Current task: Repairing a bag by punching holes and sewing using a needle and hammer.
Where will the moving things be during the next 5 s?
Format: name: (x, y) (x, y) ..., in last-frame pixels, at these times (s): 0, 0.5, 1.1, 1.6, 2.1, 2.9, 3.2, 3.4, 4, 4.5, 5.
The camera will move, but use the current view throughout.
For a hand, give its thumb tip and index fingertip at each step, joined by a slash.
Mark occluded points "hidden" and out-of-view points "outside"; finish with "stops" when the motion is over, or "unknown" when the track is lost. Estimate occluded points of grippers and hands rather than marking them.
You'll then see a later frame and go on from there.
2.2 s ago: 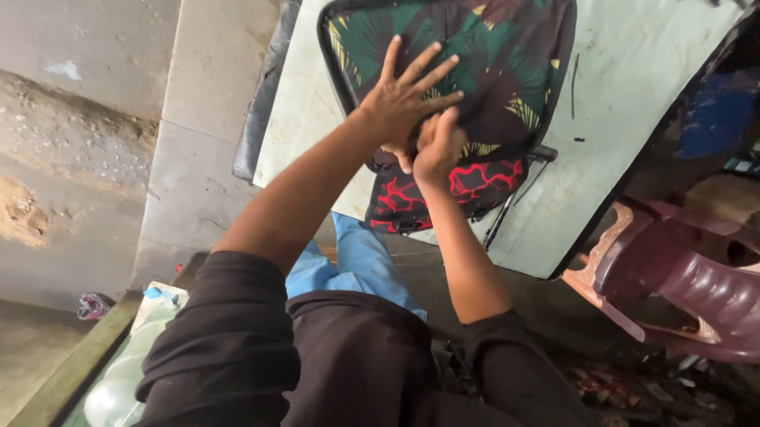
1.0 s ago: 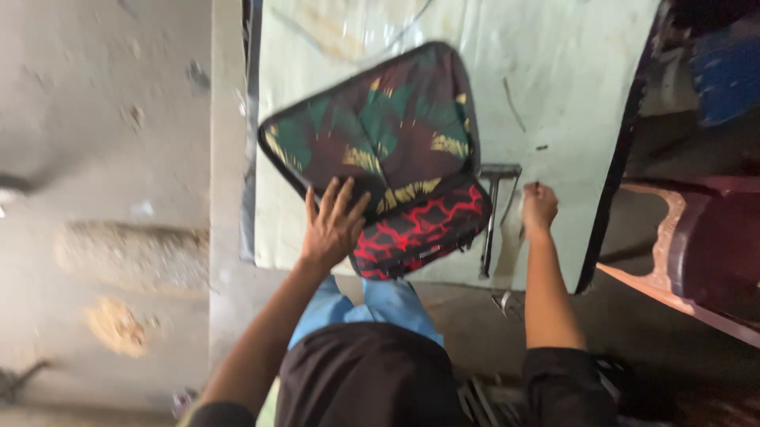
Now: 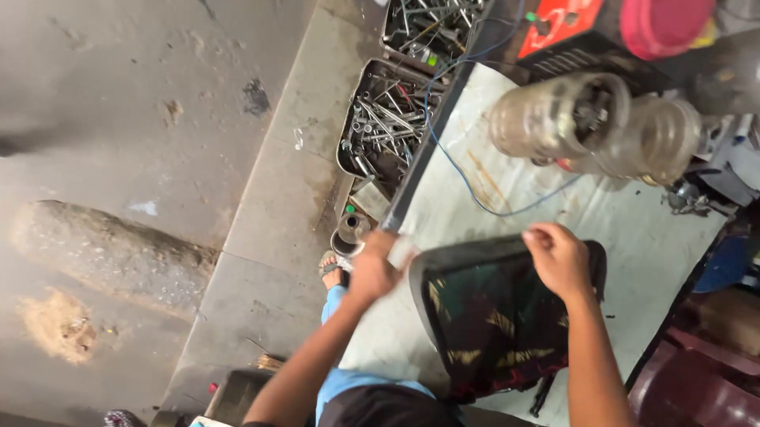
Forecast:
metal hammer: (544, 389) (544, 389) (544, 389) (544, 389) (544, 389) (544, 389) (544, 389) (544, 389) (544, 389) (544, 389) (529, 301)
green-handled screwdriver punch: hidden (401, 133) (401, 133) (401, 133) (400, 131) (457, 236) (509, 301) (492, 323) (480, 309) (486, 324) (493, 339)
left hand: (413, 253)/(403, 239) (328, 158)/(322, 159) (392, 149)/(387, 152) (393, 138)/(389, 144) (408, 142)/(400, 150) (437, 269)/(437, 255) (438, 298)/(433, 269) (430, 297)/(417, 257) (436, 300)/(421, 259) (485, 324)/(488, 297) (499, 313)/(481, 326)
right hand: (530, 234)/(537, 229) (472, 127)/(479, 146) (470, 127)/(478, 150) (471, 125)/(479, 147) (469, 117)/(477, 140) (441, 239)/(443, 234) (495, 309)/(500, 294) (485, 327)/(493, 313) (477, 316)/(475, 300) (458, 325)/(475, 290) (528, 294)/(530, 295)

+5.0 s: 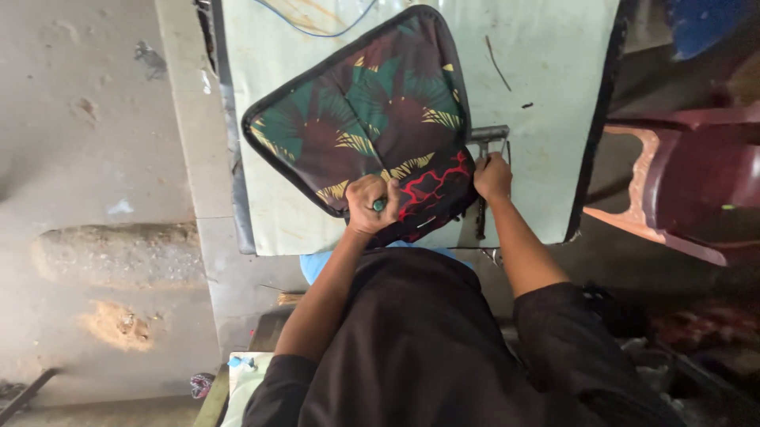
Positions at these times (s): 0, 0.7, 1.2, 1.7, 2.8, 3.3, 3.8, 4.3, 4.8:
metal hammer: (484, 166) (408, 220) (433, 216) (443, 204) (529, 328) (439, 233) (466, 239) (577, 369) (610, 333)
green-handled screwdriver punch: (378, 205) (383, 200) (386, 196) (381, 191) (377, 183) (372, 183) (371, 179) (372, 183) (370, 172)
left hand: (394, 178)/(378, 200) (396, 168)/(386, 183) (401, 185)/(392, 185) (398, 176)/(383, 190) (392, 164)/(379, 179) (388, 161)/(373, 181) (390, 163)/(376, 176) (387, 172)/(376, 177) (383, 162)/(374, 170)
right hand: (479, 158)/(484, 159) (412, 216)/(416, 220) (432, 220)/(438, 234) (444, 236)/(447, 229) (536, 362)/(500, 308) (451, 248)/(458, 262) (436, 249)/(442, 250) (506, 335)/(476, 314) (471, 265)/(485, 268)

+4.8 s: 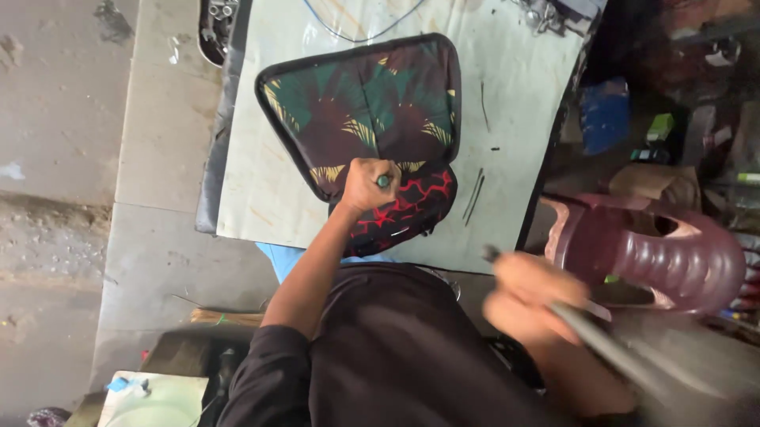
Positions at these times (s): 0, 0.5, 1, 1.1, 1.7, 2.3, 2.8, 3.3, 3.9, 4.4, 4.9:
metal hammer: (594, 338) (424, 224) (426, 214) (482, 217) (429, 223) (514, 171) (507, 144) stops
green-handled screwdriver punch: (384, 181) (384, 182) (384, 183) (384, 183) hidden hidden hidden (447, 145) (442, 144) hidden hidden
left hand: (397, 175)/(387, 180) (399, 189)/(391, 183) (397, 191)/(389, 183) (397, 181)/(390, 181) (399, 192)/(394, 182) (397, 146)/(405, 102) (455, 133)/(458, 89) (457, 122)/(456, 72) (453, 117)/(454, 80) stops
right hand: (473, 275)/(480, 282) (438, 240)/(442, 248) (445, 244)/(448, 250) (472, 250)/(471, 249) (444, 244)/(446, 253) (508, 173)/(507, 182) (425, 154)/(420, 172) (454, 138)/(450, 169) (443, 143)/(441, 166) (417, 129)/(426, 150) (420, 136)/(423, 150)

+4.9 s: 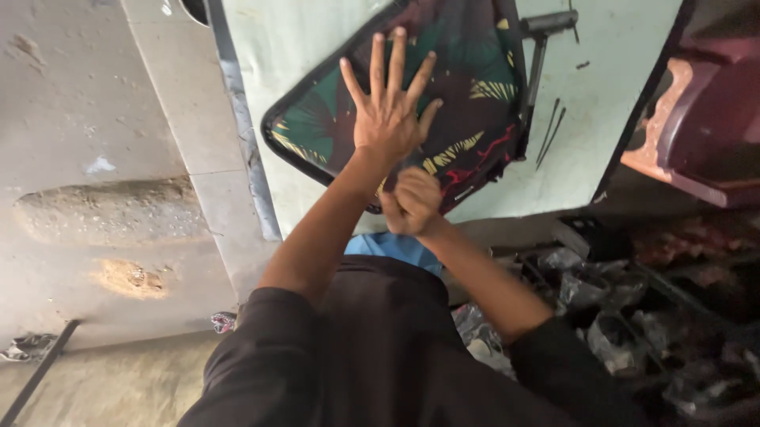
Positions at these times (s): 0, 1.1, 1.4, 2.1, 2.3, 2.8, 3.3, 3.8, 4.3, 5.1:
camouflage and red patterned bag: (410, 107) (410, 107) (410, 107) (410, 107) (410, 107) (402, 68) (353, 76) (373, 84) (377, 96) (356, 95)
green-handled screwdriver punch: hidden hidden hidden hidden (602, 229) (518, 145) (512, 145) stops
red plastic cup: hidden hidden hidden hidden hidden hidden (401, 193) (435, 228) (479, 272) (474, 175)
left hand: (439, 99)/(431, 49) (446, 110)/(439, 63) (421, 122)/(431, 86) (419, 179)/(435, 128) (429, 196)/(428, 138) (423, 207)/(442, 187) (262, 180)/(288, 162) (274, 209)/(304, 186) (277, 186)/(312, 178) (279, 202)/(293, 183)
right hand: (384, 183)/(394, 192) (407, 174)/(408, 189) (418, 191)/(434, 199) (466, 228)/(462, 235) (596, 216)/(583, 224) (527, 138)/(540, 119) (548, 148)/(556, 140) (371, 203)/(380, 172) (475, 293)/(502, 249) (396, 217)/(393, 202)

